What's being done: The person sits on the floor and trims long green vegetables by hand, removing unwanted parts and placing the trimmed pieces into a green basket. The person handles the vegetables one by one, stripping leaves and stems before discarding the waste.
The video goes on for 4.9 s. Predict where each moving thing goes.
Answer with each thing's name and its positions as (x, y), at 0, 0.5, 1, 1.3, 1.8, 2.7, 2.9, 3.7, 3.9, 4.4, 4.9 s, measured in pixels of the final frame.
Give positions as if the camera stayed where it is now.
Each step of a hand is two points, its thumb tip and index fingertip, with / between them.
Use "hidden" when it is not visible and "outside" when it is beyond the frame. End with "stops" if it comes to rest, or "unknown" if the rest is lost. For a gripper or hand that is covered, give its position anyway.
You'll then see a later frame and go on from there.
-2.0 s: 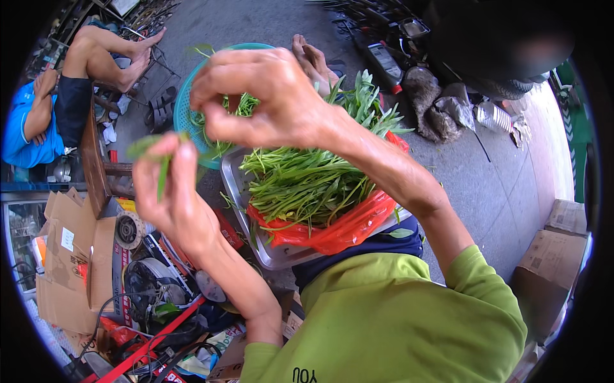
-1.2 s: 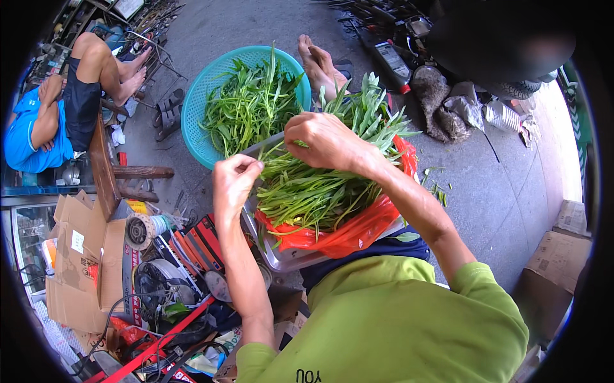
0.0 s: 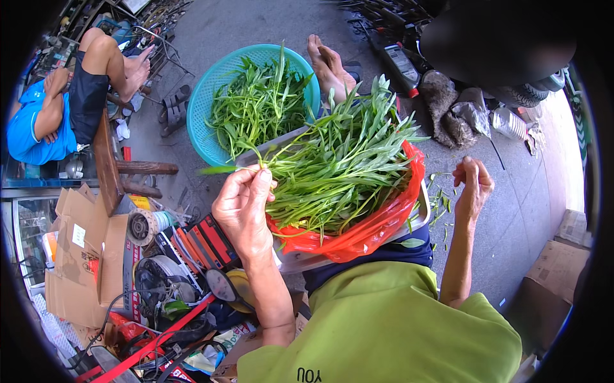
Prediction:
water spinach stalk: hidden hidden (297, 133) (255, 140) (282, 168) hidden hidden hidden hidden hidden hidden
water spinach stalk: hidden hidden hidden hidden hidden hidden hidden (303, 149) (303, 160) (290, 194) (224, 204)
left hand: (264, 173)/(259, 166) (262, 129)/(256, 122) (277, 157)/(279, 142) (279, 170)/(277, 150) (314, 186)/(306, 176) (256, 156)/(247, 141) (303, 191)/(306, 173) (301, 195)/(304, 183) (303, 189)/(306, 177) (318, 202)/(312, 197) (215, 194)/(212, 186)
right hand: (466, 160)/(459, 160) (445, 175)/(444, 170) (437, 173)/(437, 169) (395, 189)/(390, 178) (349, 205)/(352, 198) (450, 173)/(451, 172) (440, 178)/(445, 177) (406, 204)/(406, 199) (361, 240)/(359, 229) (356, 230)/(356, 231) (445, 181)/(441, 184)

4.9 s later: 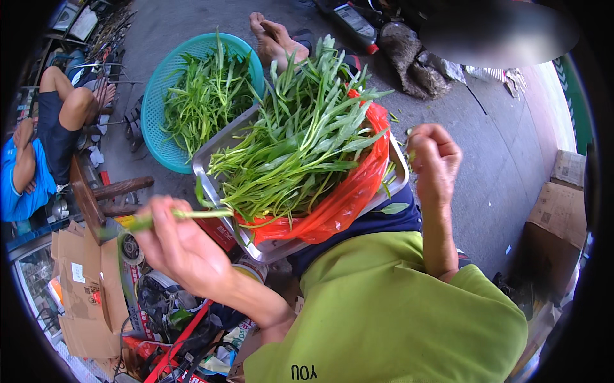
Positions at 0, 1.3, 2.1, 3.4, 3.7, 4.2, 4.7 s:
water spinach stalk: hidden (205, 155) (217, 170) (350, 172) (351, 159) (254, 148) hidden
left hand: (157, 210)/(153, 202) (206, 190)/(211, 170) (231, 191)/(234, 173) (318, 206)/(320, 193) (308, 204)/(309, 194) (216, 217)/(200, 206) (204, 164)/(202, 152)
right hand: (415, 136)/(410, 140) (386, 145)/(383, 137) (337, 200)/(335, 191) (355, 202)/(342, 182) (332, 207)/(325, 193) (239, 218)/(235, 196) (291, 154)/(279, 142)

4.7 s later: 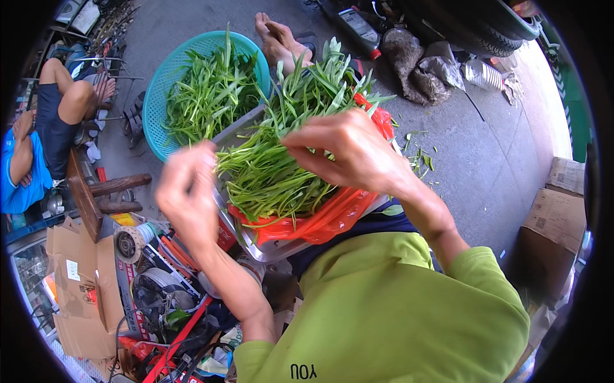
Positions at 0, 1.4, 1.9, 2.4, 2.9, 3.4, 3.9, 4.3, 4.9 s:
water spinach stalk: hidden (202, 186) (243, 193) (148, 157) hidden hidden hidden hidden hidden
left hand: (212, 160)/(210, 148) (207, 196)/(203, 172) (246, 207)/(247, 180) (160, 159)/(158, 141) (202, 123)/(202, 122) (203, 115)/(177, 102) (186, 104)/(171, 89) (190, 116)/(171, 101) (193, 153)/(172, 167)
right hand: (302, 154)/(291, 141) (319, 216)/(316, 205) (346, 184)/(348, 182) (466, 122)/(458, 124) (408, 133)/(411, 128) (375, 115)/(385, 109) (378, 129)/(379, 131) (375, 122)/(376, 129) (371, 109)/(374, 124)

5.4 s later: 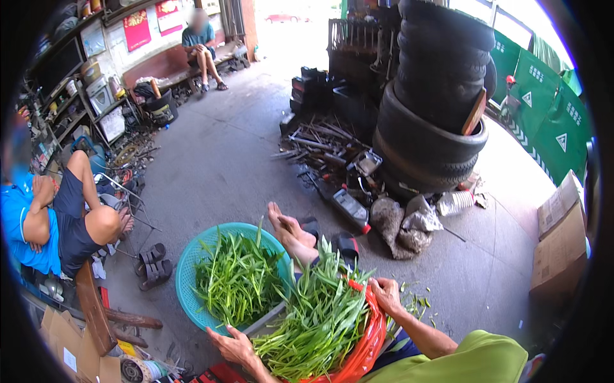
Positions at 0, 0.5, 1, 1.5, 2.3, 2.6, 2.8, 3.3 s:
left hand: (227, 330)/(204, 329) (231, 329)/(207, 329) (234, 331)/(210, 333) (242, 335)/(225, 334) (251, 336)/(226, 336) stops

